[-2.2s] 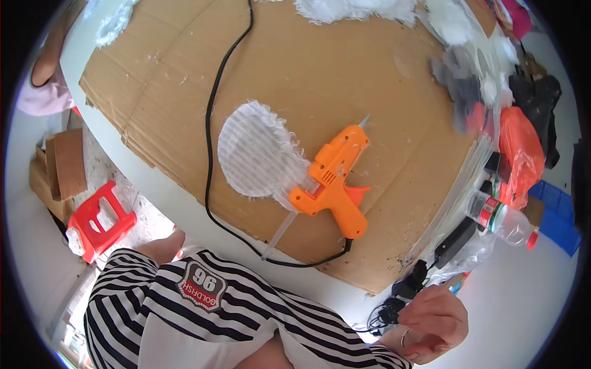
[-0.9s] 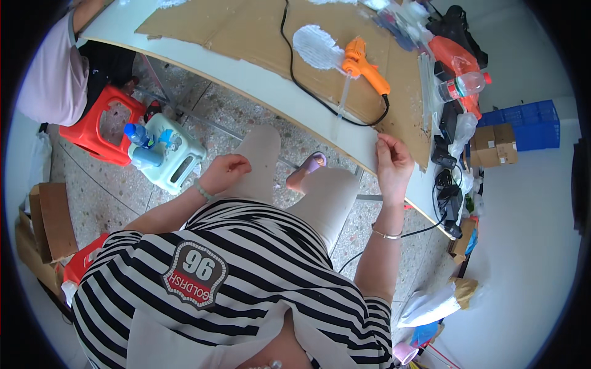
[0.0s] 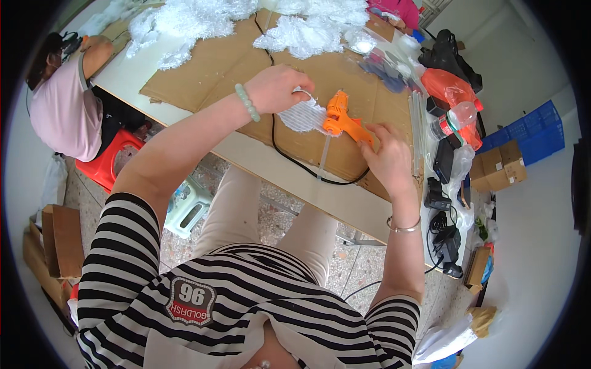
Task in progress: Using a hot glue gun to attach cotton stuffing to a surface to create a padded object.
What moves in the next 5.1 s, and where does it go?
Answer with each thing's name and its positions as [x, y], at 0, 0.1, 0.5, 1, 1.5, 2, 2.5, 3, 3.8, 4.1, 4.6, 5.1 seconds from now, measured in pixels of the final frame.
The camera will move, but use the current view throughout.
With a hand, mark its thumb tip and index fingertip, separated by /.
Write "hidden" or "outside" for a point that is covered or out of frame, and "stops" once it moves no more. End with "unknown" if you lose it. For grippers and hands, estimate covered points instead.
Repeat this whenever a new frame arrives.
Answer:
orange hot glue gun: [342, 119] [341, 118] [345, 118] [406, 103] [406, 105] [394, 115] [385, 125] [377, 129] [381, 130] [373, 132] stops
left hand: [307, 96]/[307, 89] [308, 100]/[312, 90] [306, 108]/[314, 101] [313, 102]/[315, 97] [323, 144]/[325, 136] [316, 143]/[324, 139] [311, 149]/[319, 143] [310, 151]/[313, 145] stops
right hand: [367, 142]/[372, 127] [359, 140]/[364, 124] [362, 134]/[365, 121] [412, 129]/[396, 113] [409, 134]/[397, 107] [391, 131]/[385, 119] [380, 147]/[376, 134] [375, 145]/[375, 137] [377, 146]/[380, 139] [372, 150]/[376, 142] stops

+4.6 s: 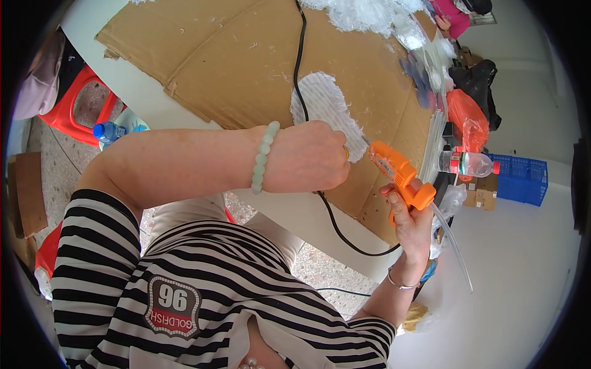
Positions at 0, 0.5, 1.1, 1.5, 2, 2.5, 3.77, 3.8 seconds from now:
orange hot glue gun: [402, 177] [400, 178] [394, 173] [394, 170] [388, 159] [381, 146] [374, 124] [374, 122]
right hand: [391, 192]/[398, 173] [389, 192]/[395, 175] [383, 189]/[390, 182] [381, 188]/[394, 177] [378, 177]/[389, 173] [374, 165]/[386, 158] [368, 143]/[376, 137] [368, 142]/[375, 137]

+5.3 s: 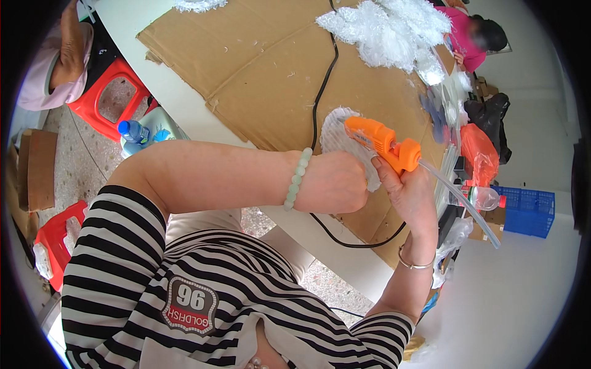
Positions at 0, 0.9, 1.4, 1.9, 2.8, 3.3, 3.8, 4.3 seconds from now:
orange hot glue gun: [382, 141] [413, 170] [408, 170] [408, 170] [405, 172] [409, 172] [414, 176] [414, 186]
white fluffy fabric piece: [347, 142] [347, 142] [346, 141] [349, 142] [349, 142] [348, 150] [352, 153] [354, 156]
left hand: [339, 196]/[344, 188] [331, 185]/[343, 180] [330, 111]/[334, 105] [310, 174]/[316, 157] [360, 104]/[362, 102] [345, 123]/[349, 129] [338, 123]/[354, 131] [362, 130]/[376, 139]
right hand: [377, 162]/[384, 156] [418, 166]/[400, 158] [412, 166]/[395, 160] [411, 168]/[394, 162] [407, 170]/[392, 162] [411, 171]/[396, 163] [416, 173]/[401, 166] [417, 184]/[401, 176]

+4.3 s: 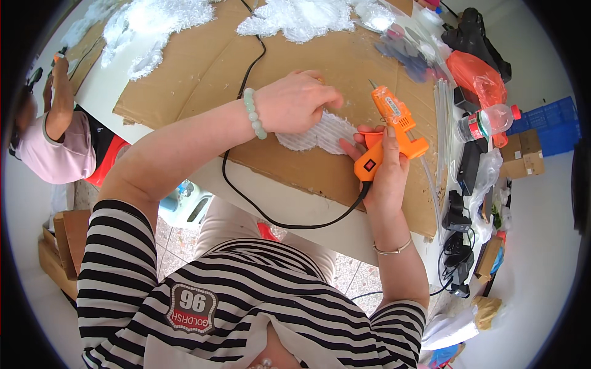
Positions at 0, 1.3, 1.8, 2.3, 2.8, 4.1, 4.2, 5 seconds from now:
orange hot glue gun: [392, 132] [394, 133] [395, 134] [394, 135] [393, 135] [397, 136] [400, 134] [347, 122]
white fluffy fabric piece: [314, 129] [316, 132] [319, 127] [317, 131] [318, 130] [334, 136] [334, 136] [297, 118]
left hand: [312, 102]/[332, 104] [331, 109]/[351, 106] [326, 131]/[332, 131] [322, 107]/[337, 109] [315, 109]/[328, 110] [318, 123]/[324, 119] [307, 166]/[306, 163] [281, 170]/[287, 147]
right hand: [393, 128]/[375, 127] [397, 128]/[379, 124] [395, 128]/[377, 126] [394, 129]/[379, 129] [394, 129]/[377, 127] [399, 130]/[383, 127] [404, 131]/[387, 126] [341, 135]/[340, 125]

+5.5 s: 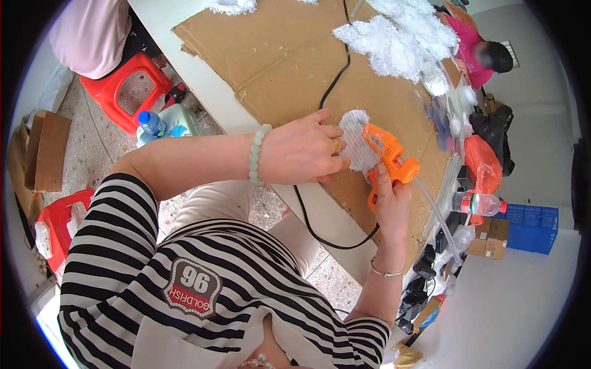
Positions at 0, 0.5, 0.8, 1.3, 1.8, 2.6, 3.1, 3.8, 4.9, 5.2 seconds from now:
orange hot glue gun: [389, 158] [387, 159] [386, 159] [396, 160] [409, 170] [405, 172] [403, 173] [402, 172] [404, 171] [383, 171]
left hand: [321, 178]/[340, 161] [320, 177]/[338, 161] [323, 176]/[337, 160] [321, 177]/[337, 162] [342, 120]/[351, 116] [355, 111]/[366, 114] [339, 108]/[342, 108] [346, 112]/[357, 110] [338, 125]/[339, 111] [337, 116]/[335, 115]
right hand: [381, 165]/[381, 157] [379, 165]/[378, 163] [377, 166]/[376, 167] [386, 167]/[385, 165] [415, 172]/[396, 164] [409, 172]/[393, 164] [407, 172]/[392, 164] [405, 171]/[386, 167] [403, 177]/[390, 168] [372, 180]/[374, 169]

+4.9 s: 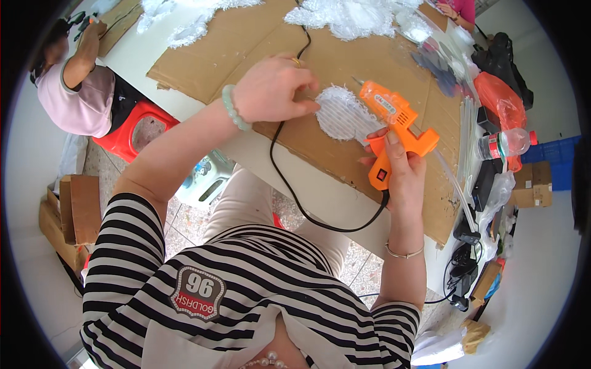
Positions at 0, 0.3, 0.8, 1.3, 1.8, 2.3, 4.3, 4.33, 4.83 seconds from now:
orange hot glue gun: [397, 125] [376, 132] [369, 120] [369, 125] [370, 128] [372, 128] [371, 132] [372, 132] [377, 143]
right hand: [396, 130]/[382, 127] [365, 145]/[367, 134] [357, 132]/[359, 131] [359, 138]/[363, 136] [360, 140]/[364, 141] [362, 138]/[366, 142] [365, 149]/[370, 148] [365, 149]/[370, 148] [369, 160]/[375, 159]

